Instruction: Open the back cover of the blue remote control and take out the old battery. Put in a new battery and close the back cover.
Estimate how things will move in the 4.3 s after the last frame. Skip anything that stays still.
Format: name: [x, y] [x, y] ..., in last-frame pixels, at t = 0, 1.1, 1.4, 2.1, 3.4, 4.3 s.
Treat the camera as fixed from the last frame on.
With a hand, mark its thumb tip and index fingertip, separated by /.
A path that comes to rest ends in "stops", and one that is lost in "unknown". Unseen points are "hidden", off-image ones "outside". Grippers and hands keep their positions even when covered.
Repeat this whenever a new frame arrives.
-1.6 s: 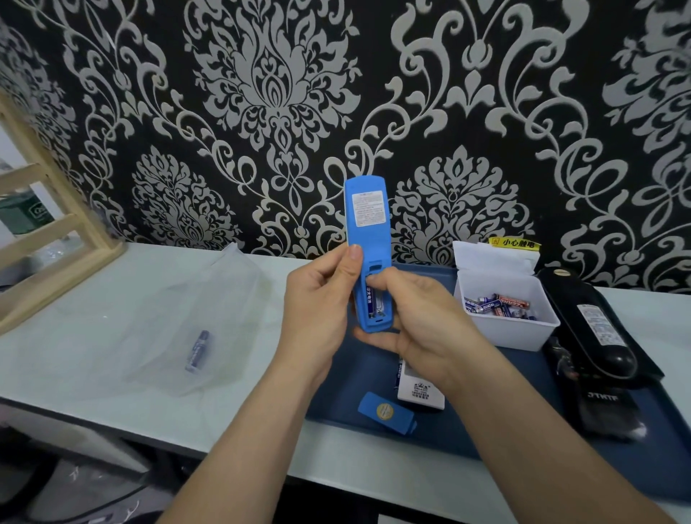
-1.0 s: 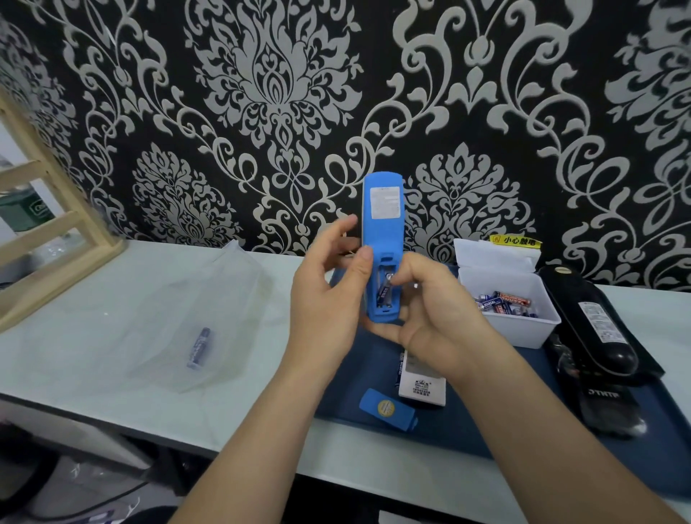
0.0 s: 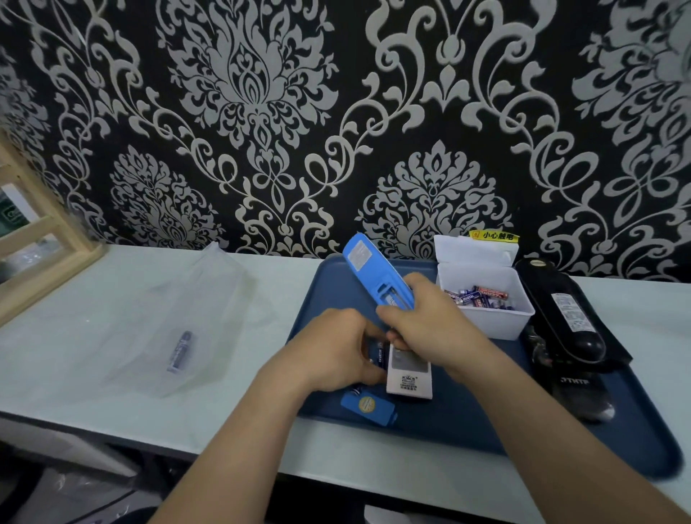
blue remote control with white face: [380, 277] [372, 226] [297, 249] [257, 277] [333, 256] [387, 241]
purple-blue battery: [180, 351] hidden hidden hidden [297, 259] [365, 272]
left hand: [386, 376]/[389, 353] [200, 261]/[202, 234] [238, 318]/[260, 323] [218, 375]/[261, 352] [317, 265]/[325, 252] [348, 264]/[371, 237]
right hand: [377, 303]/[385, 295] [354, 251]/[364, 239] [286, 263]/[278, 258] [260, 301]/[255, 292] [313, 277]/[309, 264] [367, 266]/[357, 244]

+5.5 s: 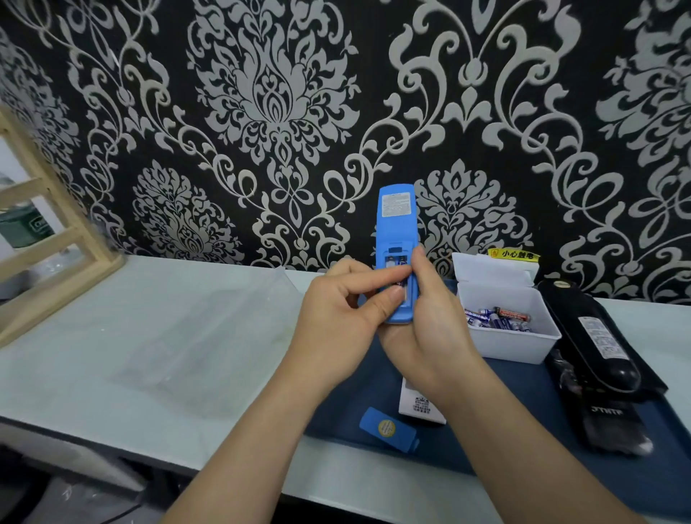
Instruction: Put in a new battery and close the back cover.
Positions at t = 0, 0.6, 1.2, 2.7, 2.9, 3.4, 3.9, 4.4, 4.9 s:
blue remote control with white face: [396, 253] [386, 243] [386, 254] [427, 253] [418, 248] [407, 249] [393, 251] [409, 258] [389, 264]
purple-blue battery: [399, 279] [389, 276] hidden [435, 270] [429, 276] [417, 280] [403, 284] [422, 285] [405, 285]
purple-blue battery: hidden hidden hidden [389, 268] [379, 265] [378, 273] [386, 270] [416, 287] [398, 288]
left hand: [402, 290]/[413, 262] [403, 301]/[393, 273] [377, 269]/[389, 266] [378, 282]/[400, 259] [368, 284]/[379, 260] [363, 277]/[378, 258] [391, 276]/[394, 252] [409, 283]/[406, 264] [385, 265]/[371, 247]
right hand: [414, 250]/[376, 245] [397, 247]/[368, 236] [363, 262]/[356, 241] [420, 260]/[394, 245] [407, 271]/[394, 255] [404, 270]/[385, 251] [401, 266]/[376, 258] [422, 238]/[386, 259] [391, 298]/[373, 249]

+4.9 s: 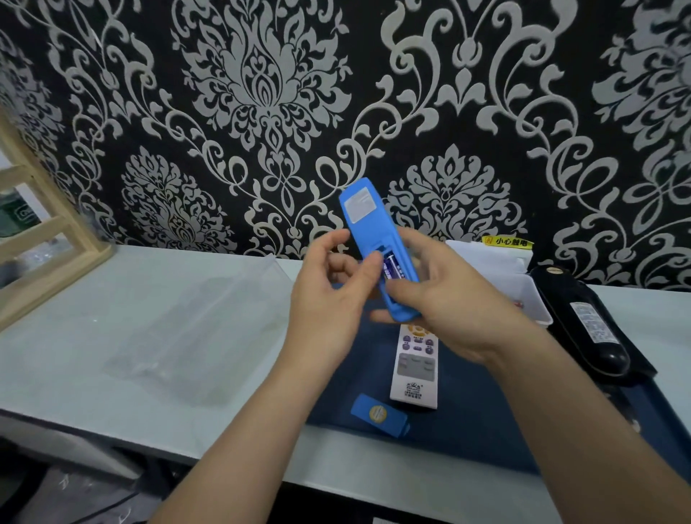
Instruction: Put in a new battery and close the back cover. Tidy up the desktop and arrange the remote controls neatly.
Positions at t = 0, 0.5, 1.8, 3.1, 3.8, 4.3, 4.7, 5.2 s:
blue remote control with white face: [380, 250] [394, 298] [370, 270] [373, 263] [349, 270] [358, 337] [347, 332] [347, 332]
blue battery cover: [379, 415] [382, 419] [361, 286] [382, 293] hidden hidden hidden hidden
purple-blue battery: [396, 270] [406, 306] [384, 289] hidden hidden hidden hidden hidden
purple-blue battery: [389, 273] [401, 309] hidden hidden hidden hidden hidden hidden
white remote with purple and orange buttons: [417, 351] [417, 351] [417, 351] [417, 351] [417, 351] [391, 329] [386, 333] [386, 333]
clear plastic hinged box: [207, 333] [207, 333] [207, 333] [207, 333] [207, 333] [207, 333] [207, 333] [330, 274]
left hand: [375, 251]/[361, 232] [389, 411]/[383, 370] [368, 274]/[359, 249] [373, 280]/[382, 255] [349, 294]/[346, 271] [371, 323]/[370, 306] [264, 296]/[252, 244] [344, 342]/[387, 319]
right hand: [381, 284]/[363, 234] [409, 312]/[380, 286] [390, 250]/[353, 258] [376, 259]/[356, 245] [390, 300]/[394, 309] [399, 351]/[385, 336] [379, 315]/[361, 287] [408, 226]/[391, 215]

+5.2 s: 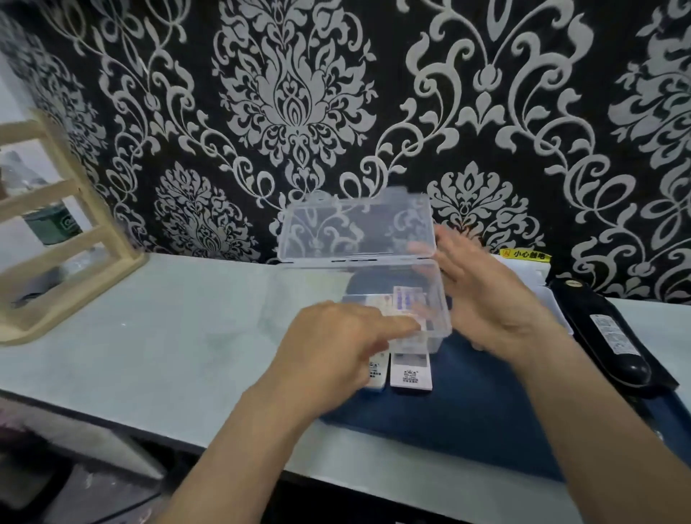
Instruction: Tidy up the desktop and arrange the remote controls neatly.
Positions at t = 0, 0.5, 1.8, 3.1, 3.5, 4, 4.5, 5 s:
clear plastic hinged box: [365, 283] [368, 285] [279, 319] stops
white lidded box of batteries: [537, 300] [537, 300] [469, 335] [459, 303] [448, 299] stops
grey remote with black labelled back: [606, 334] [606, 334] [606, 334] [535, 310] [508, 334] [508, 334] [501, 326] [495, 322]
long black remote in plastic wrap: [617, 393] [617, 393] [617, 393] hidden [597, 370] [574, 375] [562, 370] [567, 352]
short black remote: hidden hidden hidden hidden hidden [550, 319] [538, 320] [533, 318]
left hand: [372, 347]/[414, 327] [365, 297]/[342, 227] [435, 299]/[426, 271] [442, 307]/[454, 284] [450, 316]/[451, 291] [469, 341]/[468, 282] [511, 372]/[511, 323] [478, 369]/[483, 295]
right hand: [435, 240]/[415, 229] [401, 329]/[390, 252] [450, 356]/[434, 336] [542, 299]/[544, 300] [556, 318]/[564, 302] [534, 321]/[543, 318] [506, 318]/[530, 307] [514, 328]/[521, 294]

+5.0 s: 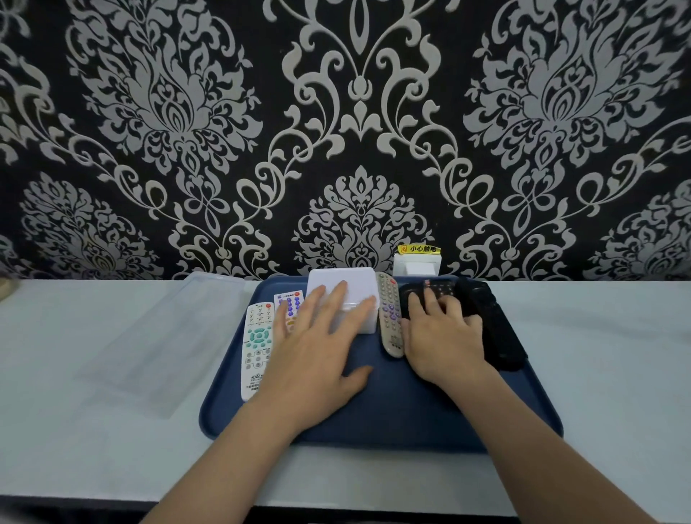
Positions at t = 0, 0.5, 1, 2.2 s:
blue remote control with white face: [257, 350] [255, 322] [254, 321] [244, 363]
white remote with purple and orange buttons: [288, 324] [291, 323] [291, 306] [286, 320]
grey remote with black labelled back: [390, 314] [382, 313] [382, 306] [276, 311]
short black remote: [411, 308] [403, 326] [393, 318] [393, 318]
left hand: [370, 362]/[368, 292] [318, 352]/[299, 284] [328, 344]/[324, 285] [275, 302]/[273, 279]
right hand: [404, 319]/[411, 286] [402, 324]/[432, 296] [367, 336]/[378, 294] [288, 330]/[284, 313]

